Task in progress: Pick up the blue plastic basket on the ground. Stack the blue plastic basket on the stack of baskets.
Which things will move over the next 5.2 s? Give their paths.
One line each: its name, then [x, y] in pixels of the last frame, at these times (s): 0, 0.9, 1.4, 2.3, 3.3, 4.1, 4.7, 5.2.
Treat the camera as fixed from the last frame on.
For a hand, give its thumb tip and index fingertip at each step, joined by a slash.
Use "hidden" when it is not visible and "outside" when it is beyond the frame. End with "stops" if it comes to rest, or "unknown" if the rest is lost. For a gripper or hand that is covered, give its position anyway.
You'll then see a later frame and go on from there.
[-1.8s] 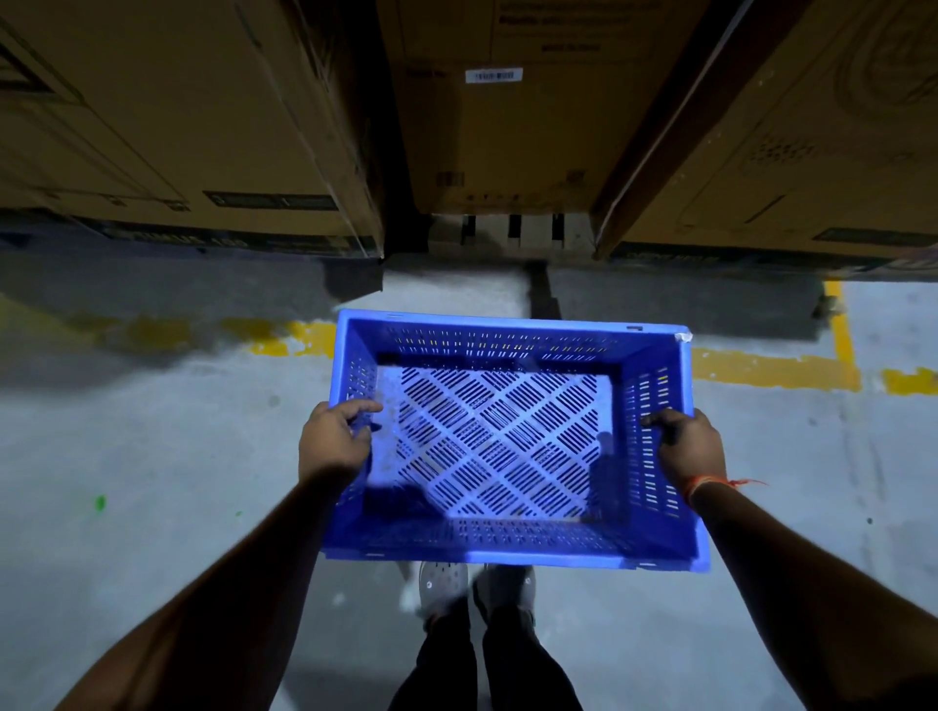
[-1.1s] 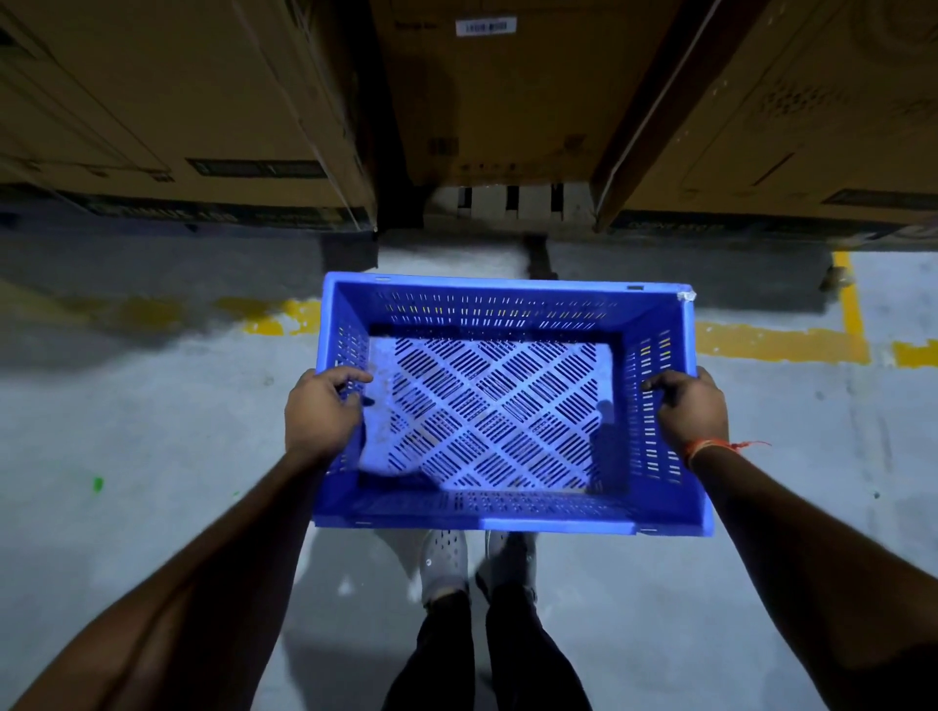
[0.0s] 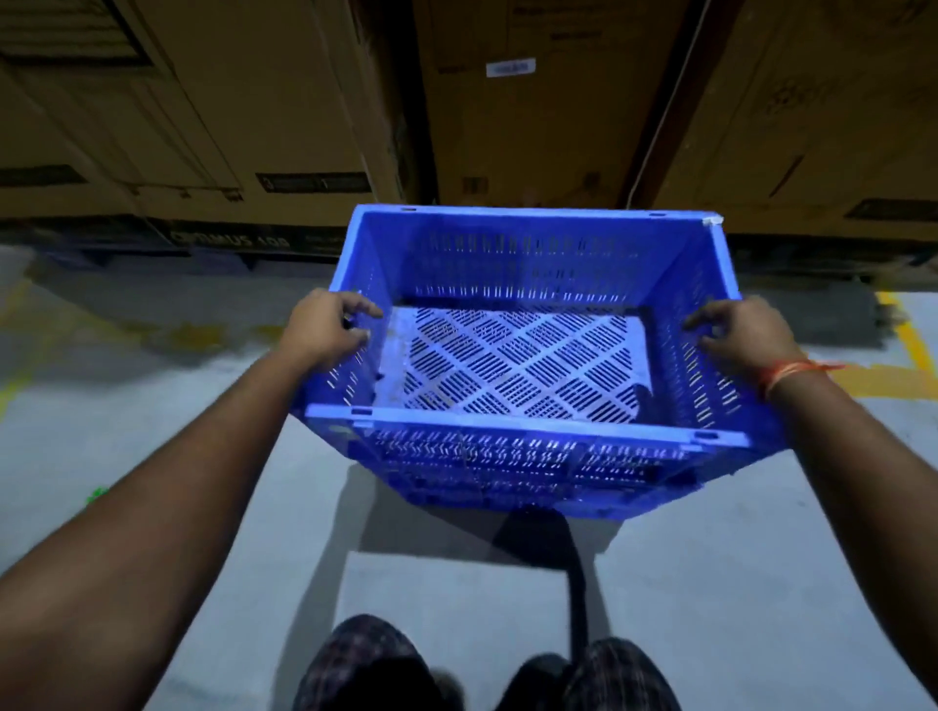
blue plastic basket with lattice bottom: [531, 349] [527, 368] [533, 372] [538, 372] [537, 372] [453, 211] stops
left hand: [363, 337]/[374, 318] [369, 340]/[368, 316] [380, 341]/[378, 314] [381, 342]/[376, 310] [380, 342]/[381, 314] [267, 280]/[281, 249] outside unknown
right hand: [708, 343]/[693, 328] [714, 341]/[694, 327] [734, 341]/[709, 324] [724, 339]/[703, 323] [709, 341]/[701, 327] [644, 323]/[635, 273] [134, 171]/[34, 126] outside

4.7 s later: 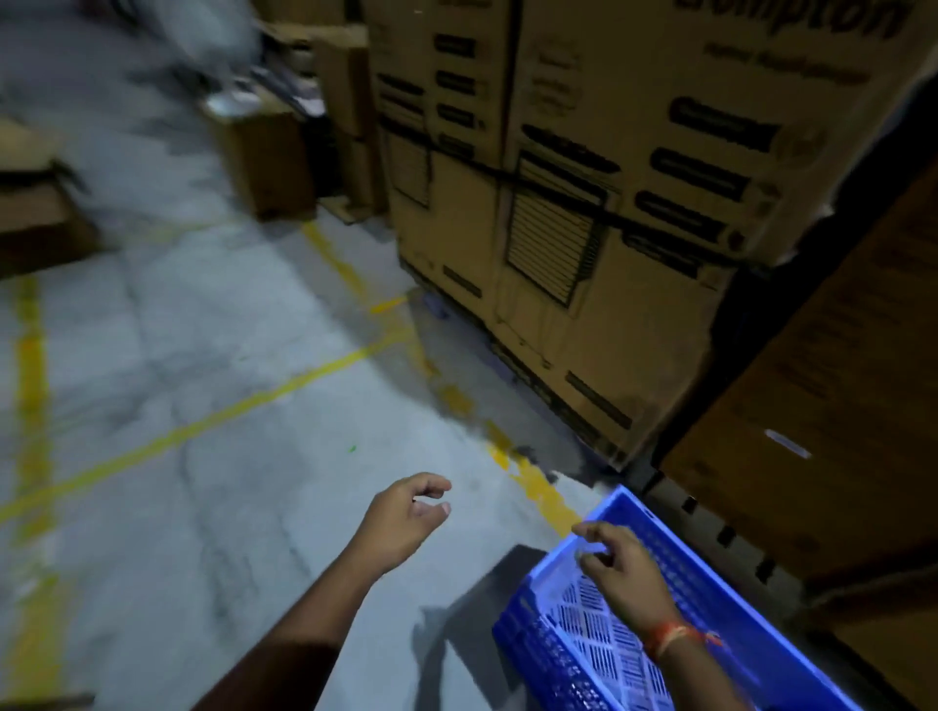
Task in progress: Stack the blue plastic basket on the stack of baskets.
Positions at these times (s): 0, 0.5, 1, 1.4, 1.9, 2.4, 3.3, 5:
left hand: [447, 508]/[452, 492] [379, 555]/[378, 535] outside outside outside unknown
right hand: [585, 562]/[573, 538] [527, 516]/[515, 509] [344, 587]/[330, 596] outside outside outside outside outside

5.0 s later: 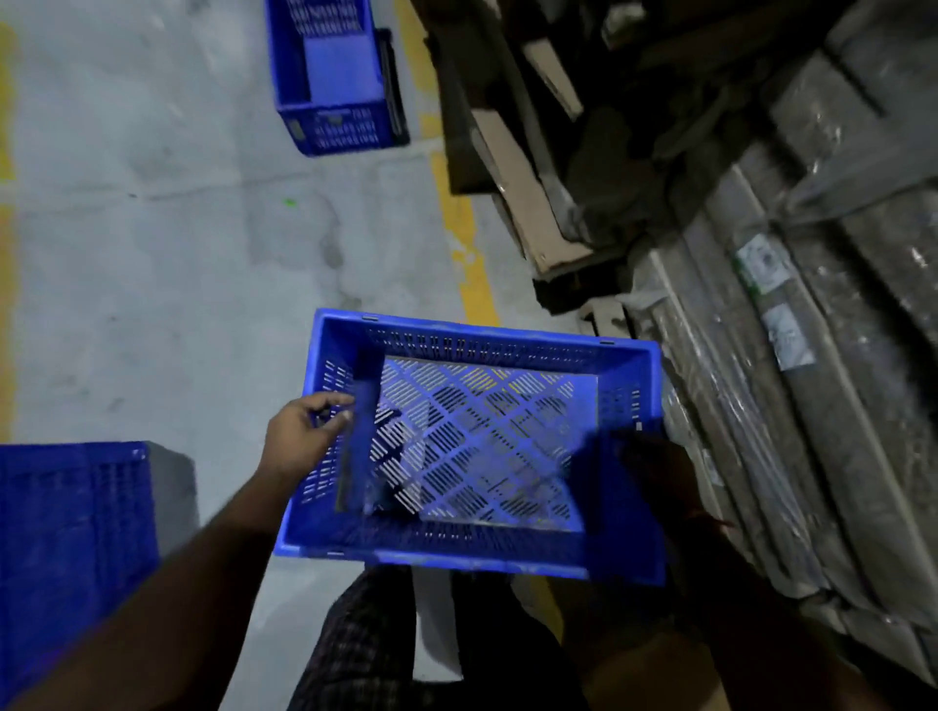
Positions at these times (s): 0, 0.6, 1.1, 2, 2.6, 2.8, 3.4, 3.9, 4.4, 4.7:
blue plastic basket with lattice bottom: [478, 444] [238, 417] outside outside outside outside outside outside outside outside
left hand: [347, 419]/[351, 407] [38, 439]/[34, 425] outside outside outside outside outside outside outside outside
right hand: [619, 453]/[613, 442] [421, 347]/[405, 333] [104, 287]/[80, 282] outside outside outside outside outside outside outside

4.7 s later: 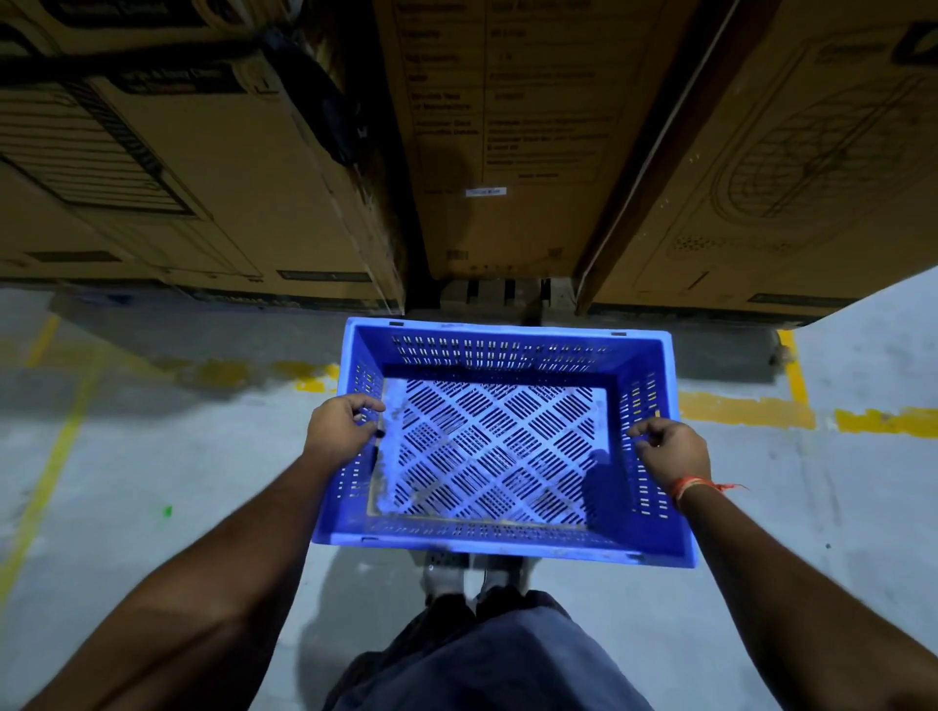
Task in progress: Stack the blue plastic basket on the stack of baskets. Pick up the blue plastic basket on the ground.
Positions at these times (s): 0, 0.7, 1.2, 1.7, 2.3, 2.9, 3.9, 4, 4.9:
blue plastic basket with lattice bottom: [503, 443] [502, 442] [502, 442] [510, 441] [507, 436] [502, 422] [506, 367] stops
left hand: [371, 427]/[381, 412] [369, 425]/[386, 405] [364, 440]/[385, 415] [360, 435]/[387, 415] [354, 430]/[384, 412] [377, 471]/[371, 430] [468, 704]/[483, 689] outside outside
right hand: [642, 449]/[632, 439] [651, 466]/[636, 451] [653, 454]/[636, 438] [648, 452]/[633, 435] [653, 448]/[637, 435] [639, 462]/[640, 431] outside outside outside

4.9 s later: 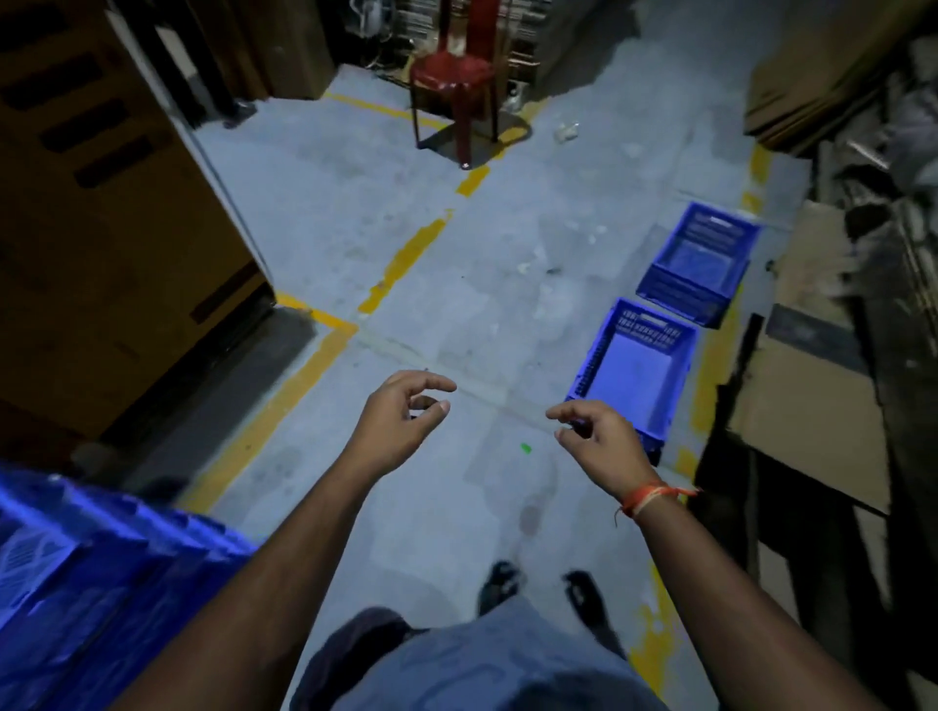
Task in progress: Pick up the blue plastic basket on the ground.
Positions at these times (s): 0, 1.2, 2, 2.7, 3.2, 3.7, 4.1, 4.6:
blue plastic basket with solid bottom: [635, 375] [635, 375] [635, 375] [635, 375] [616, 396] [618, 358] [624, 318] [614, 328]
left hand: [446, 405]/[456, 391] [626, 136]/[637, 132] [681, 195]/[691, 199] [646, 311]/[656, 313] [649, 323]/[656, 328] [669, 269]/[676, 272] [694, 211]/[699, 211] [706, 207]/[707, 205]
right hand: [558, 431]/[547, 418] [667, 217]/[667, 203] [650, 265]/[658, 263] [614, 389]/[627, 395] [610, 409]/[626, 408] [617, 356]/[632, 356] [615, 307]/[635, 299] [577, 309]/[591, 315]

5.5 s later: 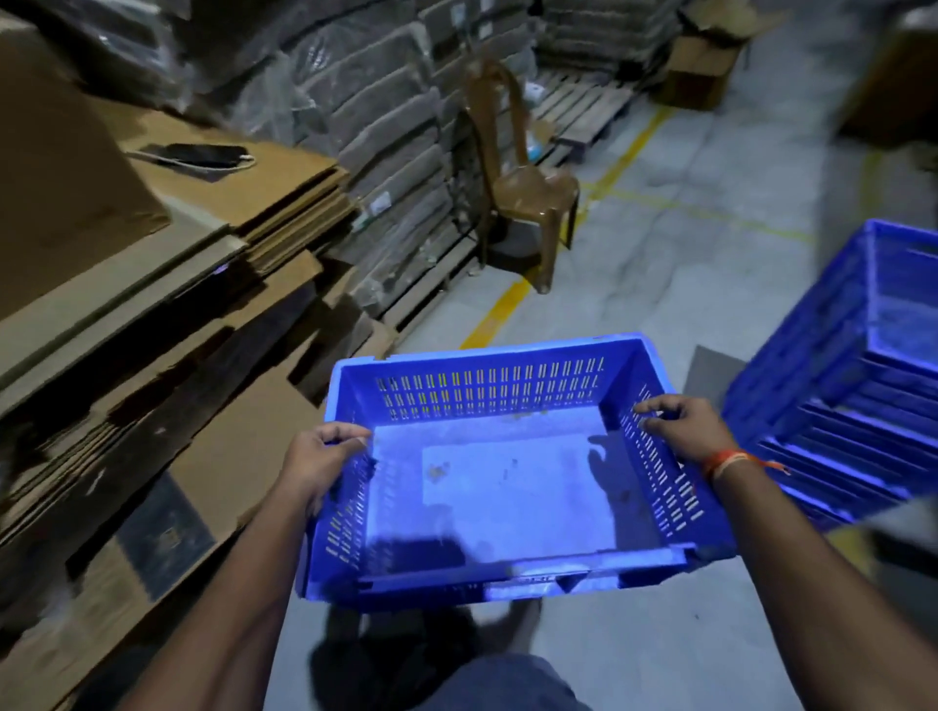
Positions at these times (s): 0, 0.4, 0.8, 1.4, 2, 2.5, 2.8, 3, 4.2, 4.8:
blue plastic basket with solid bottom: [506, 472] [528, 363] [566, 276] [669, 187] [733, 128] [857, 106] [936, 131] outside outside outside
left hand: [361, 444]/[366, 441] [417, 343]/[421, 342] [475, 258]/[479, 257] [591, 174]/[594, 173] [709, 117]/[711, 114] [870, 77]/[871, 78] outside outside outside outside
right hand: [648, 423]/[639, 414] [670, 368]/[665, 361] [695, 314]/[691, 308] [767, 253]/[766, 244] [813, 224]/[814, 218] outside outside outside outside outside

